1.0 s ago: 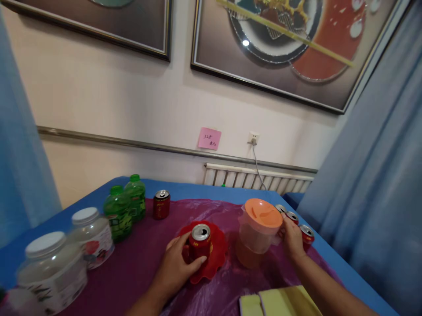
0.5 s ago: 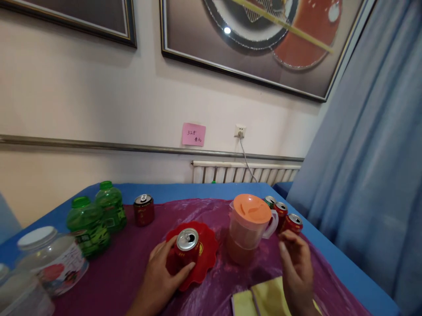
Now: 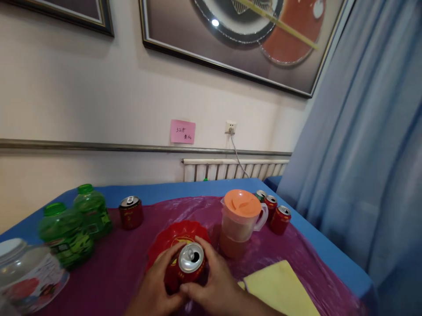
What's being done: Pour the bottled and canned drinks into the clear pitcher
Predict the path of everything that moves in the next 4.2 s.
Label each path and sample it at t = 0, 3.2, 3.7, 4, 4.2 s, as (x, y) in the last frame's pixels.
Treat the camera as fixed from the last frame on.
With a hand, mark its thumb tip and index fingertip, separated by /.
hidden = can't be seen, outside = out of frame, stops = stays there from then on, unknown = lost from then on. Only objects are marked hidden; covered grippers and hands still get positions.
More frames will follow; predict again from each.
red drink can with silver top: (187, 267) (296, 240) stops
dark red can with black rim: (131, 212) (131, 212) (129, 214) (137, 214) (148, 226)
left hand: (187, 283)/(184, 245) (126, 226)/(118, 220) (138, 210)/(120, 201) (148, 209)/(135, 205) (161, 222)/(142, 214)

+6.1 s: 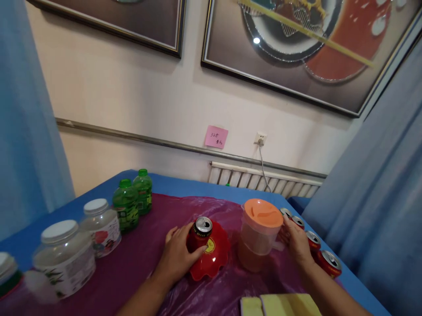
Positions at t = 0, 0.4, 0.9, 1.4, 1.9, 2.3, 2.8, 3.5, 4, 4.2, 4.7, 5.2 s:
dark red can with black rim: (200, 234) (202, 239) (204, 242) (204, 243) (205, 244) stops
left hand: (203, 245)/(198, 224) (207, 251)/(201, 228) (204, 258)/(201, 232) (205, 261)/(202, 233) (207, 263)/(203, 233) stops

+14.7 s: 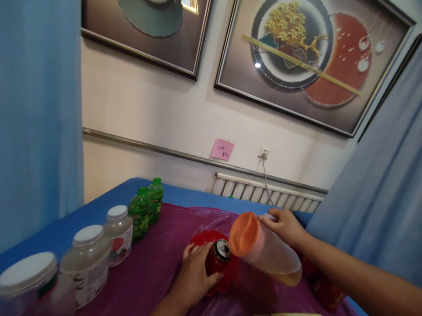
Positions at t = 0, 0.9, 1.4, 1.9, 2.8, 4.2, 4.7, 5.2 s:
left hand: (218, 278)/(215, 244) (220, 279)/(217, 245) (220, 279)/(216, 245) (220, 278)/(216, 244) (220, 278)/(216, 244) (220, 280)/(217, 245) (220, 275)/(218, 244) (218, 262)/(213, 237)

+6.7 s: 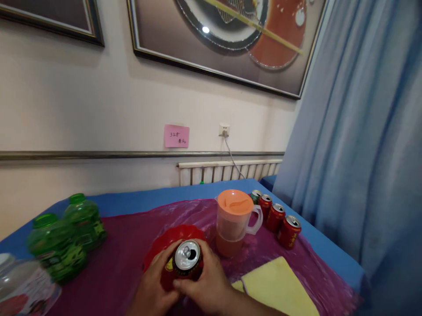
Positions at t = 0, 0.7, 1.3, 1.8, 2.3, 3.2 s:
dark red can with black rim: (185, 265) (312, 245) (311, 256) (311, 256) (311, 256) hidden
left hand: (183, 279)/(180, 245) (179, 259)/(177, 241) (178, 265)/(178, 247) (169, 274)/(174, 256) (144, 247)/(142, 235) unknown
right hand: (178, 288)/(187, 244) (305, 244)/(314, 238) (304, 265)/(308, 259) unknown

